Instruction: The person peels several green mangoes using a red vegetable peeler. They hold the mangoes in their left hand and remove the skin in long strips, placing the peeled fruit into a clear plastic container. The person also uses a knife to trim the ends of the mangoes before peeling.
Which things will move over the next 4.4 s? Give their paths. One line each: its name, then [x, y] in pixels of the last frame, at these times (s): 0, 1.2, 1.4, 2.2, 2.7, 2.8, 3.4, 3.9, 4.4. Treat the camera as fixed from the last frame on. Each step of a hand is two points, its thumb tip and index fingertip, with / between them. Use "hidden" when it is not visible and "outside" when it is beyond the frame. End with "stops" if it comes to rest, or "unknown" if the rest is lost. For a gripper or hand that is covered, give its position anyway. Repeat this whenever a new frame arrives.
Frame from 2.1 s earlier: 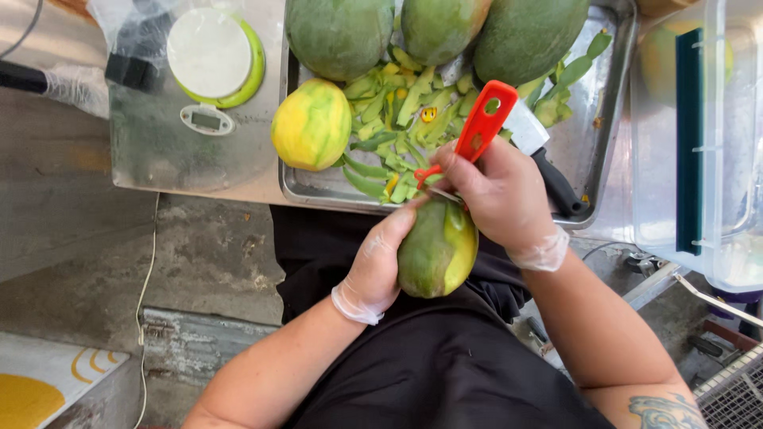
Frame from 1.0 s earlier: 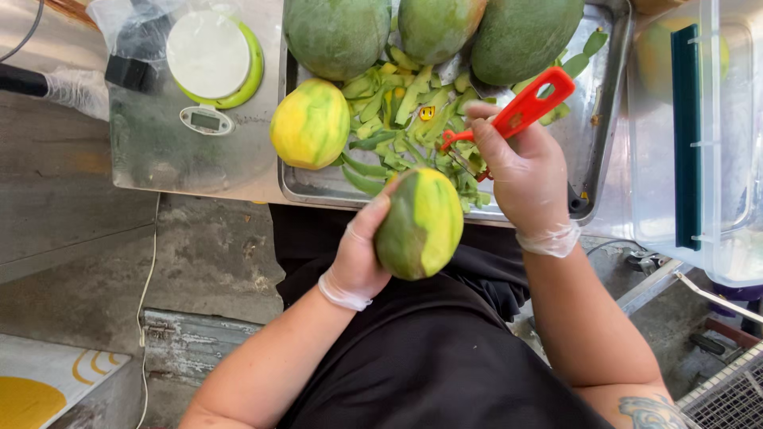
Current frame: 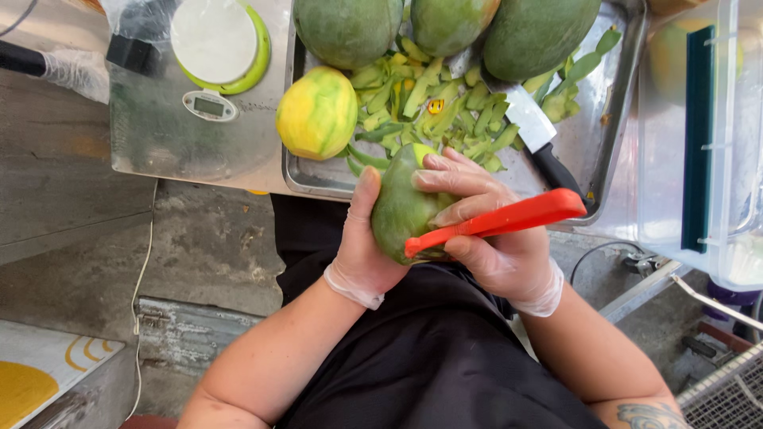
mango, green skin peeled to yellow: [408, 205] [413, 175] [418, 187] [387, 167] [384, 166] [379, 168] [402, 184] [421, 228] [422, 219]
red vegetable peeler: [495, 222] [519, 163] [508, 126] [495, 155] [485, 127] [505, 122] [489, 208] [438, 104] [470, 161]
left hand: [364, 171]/[428, 164] [371, 150]/[413, 137] [375, 165]/[417, 147] [339, 155]/[373, 132] [334, 153]/[367, 129] [328, 152]/[373, 130] [366, 157]/[416, 147] [388, 199]/[423, 167] [398, 233]/[426, 158]
right hand: [446, 253]/[445, 222] [487, 162]/[469, 145] [491, 118]/[471, 109] [470, 154]/[449, 130] [463, 123]/[441, 114] [481, 115]/[465, 103] [440, 227]/[448, 203] [415, 124]/[411, 124] [439, 183]/[425, 158]

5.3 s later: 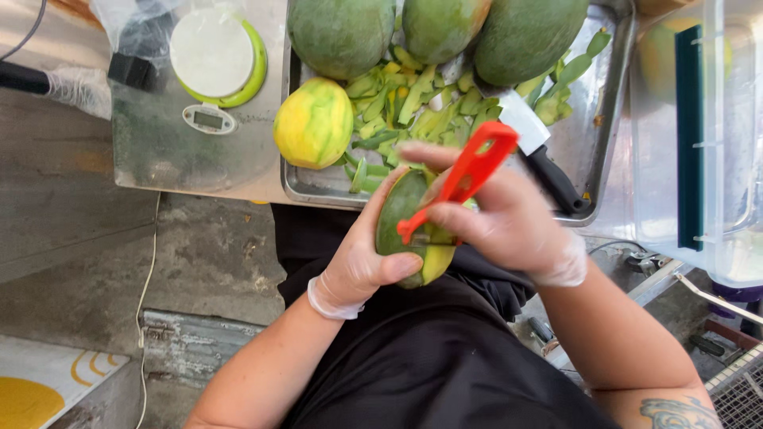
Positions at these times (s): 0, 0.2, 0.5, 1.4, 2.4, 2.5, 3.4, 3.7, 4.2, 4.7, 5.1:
mango, green skin peeled to yellow: [416, 229] [431, 242] [431, 234] [423, 235] [407, 188] [413, 183] [406, 203] [415, 216] [428, 236] [408, 198] [424, 187]
red vegetable peeler: [460, 184] [478, 138] [512, 86] [481, 84] [513, 236] [522, 219] [491, 169] [520, 90] [482, 118] [537, 160] [520, 238]
left hand: [413, 264]/[417, 165] [436, 280]/[444, 177] [432, 276]/[419, 174] [421, 275]/[412, 174] [365, 164]/[411, 146] [368, 172]/[406, 141] [395, 204]/[396, 151] [397, 211]/[406, 159] [413, 243]/[422, 178] [364, 176]/[406, 156] [384, 167]/[431, 151]
right hand: [441, 200]/[428, 189] [440, 160]/[432, 156] [478, 101]/[483, 89] [460, 97]/[474, 93] [472, 249]/[461, 219] [482, 235]/[467, 206] [449, 178]/[443, 170] [485, 97]/[463, 96] [451, 137]/[436, 135] [490, 158]/[493, 149] [480, 250]/[468, 210]

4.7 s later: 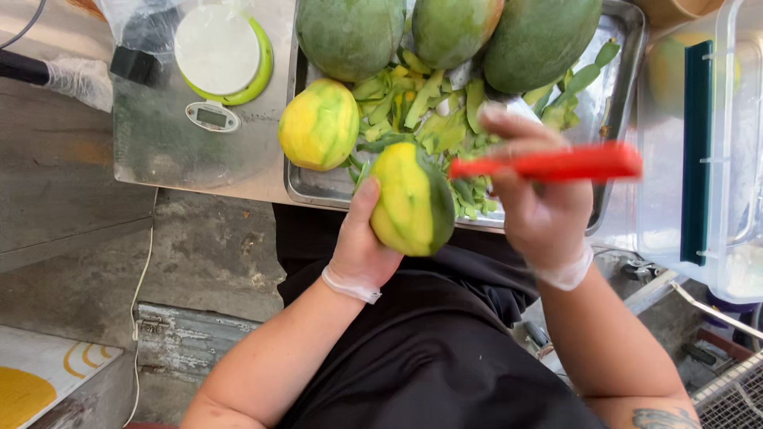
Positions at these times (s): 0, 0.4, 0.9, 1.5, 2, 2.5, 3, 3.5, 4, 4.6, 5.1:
mango, green skin peeled to yellow: [411, 199] [428, 189] [432, 209] [445, 246] [430, 221] [442, 237] [420, 217] [425, 204] [417, 227] [440, 258] [417, 220]
red vegetable peeler: [544, 164] [525, 243] [530, 101] [509, 140] [496, 182] [477, 120] [530, 91] [532, 201] [538, 94] [468, 118] [517, 160]
left hand: [368, 176]/[409, 157] [388, 168]/[436, 152] [385, 186]/[427, 165] [418, 226]/[445, 178] [391, 201]/[428, 166] [422, 232]/[443, 176] [373, 193]/[428, 173] [381, 180]/[436, 160] [374, 200]/[431, 180] [396, 226]/[458, 205] [369, 181]/[424, 175]
right hand: [496, 162]/[499, 152] [485, 254]/[473, 214] [500, 101]/[498, 100] [476, 153]/[456, 149] [464, 207]/[452, 179] [450, 139]/[438, 132] [496, 105]/[504, 87] [483, 226]/[465, 210] [493, 113]/[466, 109] [452, 131]/[434, 133] [483, 176]/[464, 172]

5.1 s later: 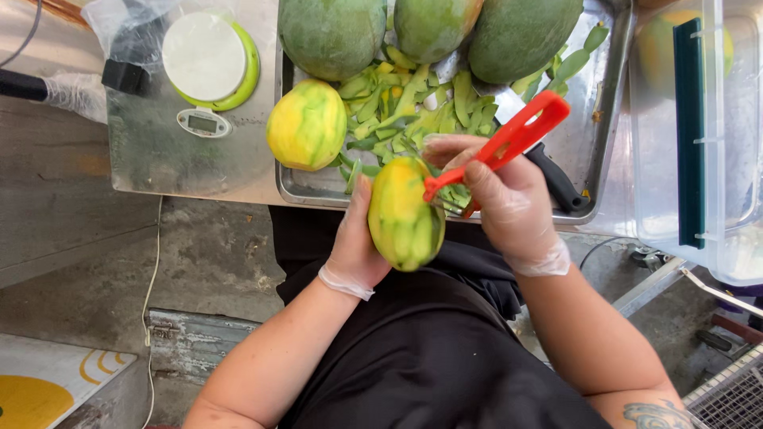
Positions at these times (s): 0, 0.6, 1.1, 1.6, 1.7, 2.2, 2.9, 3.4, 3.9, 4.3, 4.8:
mango, green skin peeled to yellow: [407, 214] [422, 176] [440, 205] [420, 179] [422, 181] [416, 181] [432, 187] [419, 184] [410, 198] [407, 193] [424, 217]
red vegetable peeler: [500, 149] [503, 269] [537, 86] [508, 214] [508, 191] [542, 204] [558, 190] [570, 146] [522, 122] [475, 180] [516, 63]
left hand: [356, 177]/[412, 170] [374, 148]/[427, 132] [391, 168]/[449, 160] [373, 153]/[436, 142] [372, 157]/[434, 146] [364, 156]/[425, 147] [378, 158]/[437, 147] [363, 165]/[422, 145] [367, 175]/[417, 160] [371, 168]/[413, 147] [387, 201]/[429, 163]
right hand: [465, 167]/[448, 164] [456, 274]/[453, 223] [512, 92]/[485, 97] [463, 230]/[453, 196] [471, 216]/[454, 192] [497, 203]/[482, 175] [499, 187]/[484, 179] [521, 157]/[497, 152] [483, 136]/[491, 105] [438, 200]/[432, 185] [477, 76]/[486, 51]

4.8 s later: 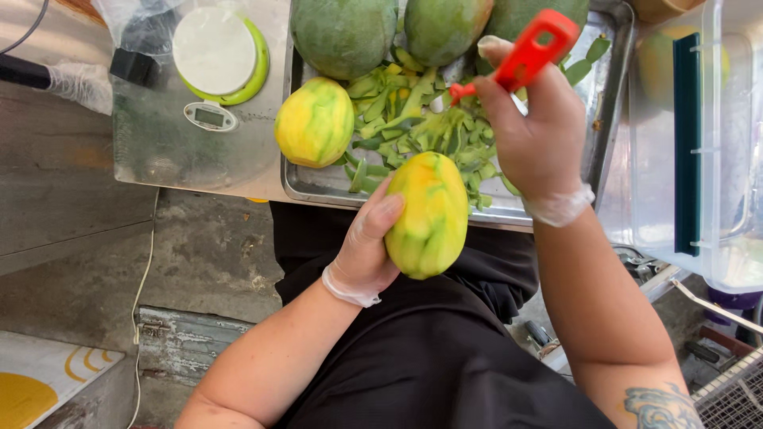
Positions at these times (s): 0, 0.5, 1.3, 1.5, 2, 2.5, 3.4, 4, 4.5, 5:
mango, green skin peeled to yellow: [427, 214] [414, 173] [418, 175] [421, 178] [425, 184] [434, 215] [414, 191] [413, 217] [389, 193] [375, 195]
red vegetable peeler: [520, 66] [514, 216] [480, 194] [502, 139] [507, 151] [504, 114] [484, 158] [462, 102] [435, 119] [435, 119]
left hand: [392, 197]/[432, 162] [364, 155]/[413, 140] [385, 151]/[414, 140] [390, 154]/[415, 143] [380, 153]/[415, 143] [395, 177]/[422, 159] [373, 162]/[401, 152] [369, 163]/[425, 163] [387, 186]/[372, 141] [358, 181]/[362, 147]
right hand: [482, 77]/[491, 54] [467, 222]/[462, 196] [452, 200]/[458, 179] [471, 145]/[462, 135] [479, 166]/[463, 157] [476, 119]/[468, 118] [445, 177]/[448, 163] [440, 117]/[449, 112] [419, 189]/[414, 155] [440, 143]/[444, 140]

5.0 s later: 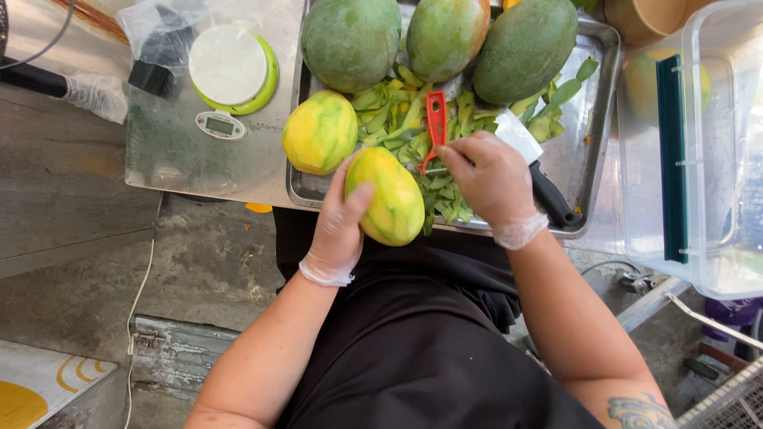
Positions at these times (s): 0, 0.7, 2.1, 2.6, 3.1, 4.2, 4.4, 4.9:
mango, green skin peeled to yellow: [384, 197] [516, 153] outside stops
peeled yellow mango: [320, 132] [320, 132] [344, 136] [369, 157] outside [716, 133] stops
left hand: [365, 184]/[368, 153] [439, 194]/[463, 124] [368, 175]/[310, 102] [351, 163]/[352, 136] [427, 224]/[427, 167] [434, 226]/[434, 202] [445, 215]/[439, 186] [408, 177]/[400, 171]
right hand: [443, 151]/[447, 148] [525, 181]/[520, 114] [559, 147]/[558, 115] [379, 151]/[400, 109] outside [746, 111]/outside [667, 119]/[700, 76] outside

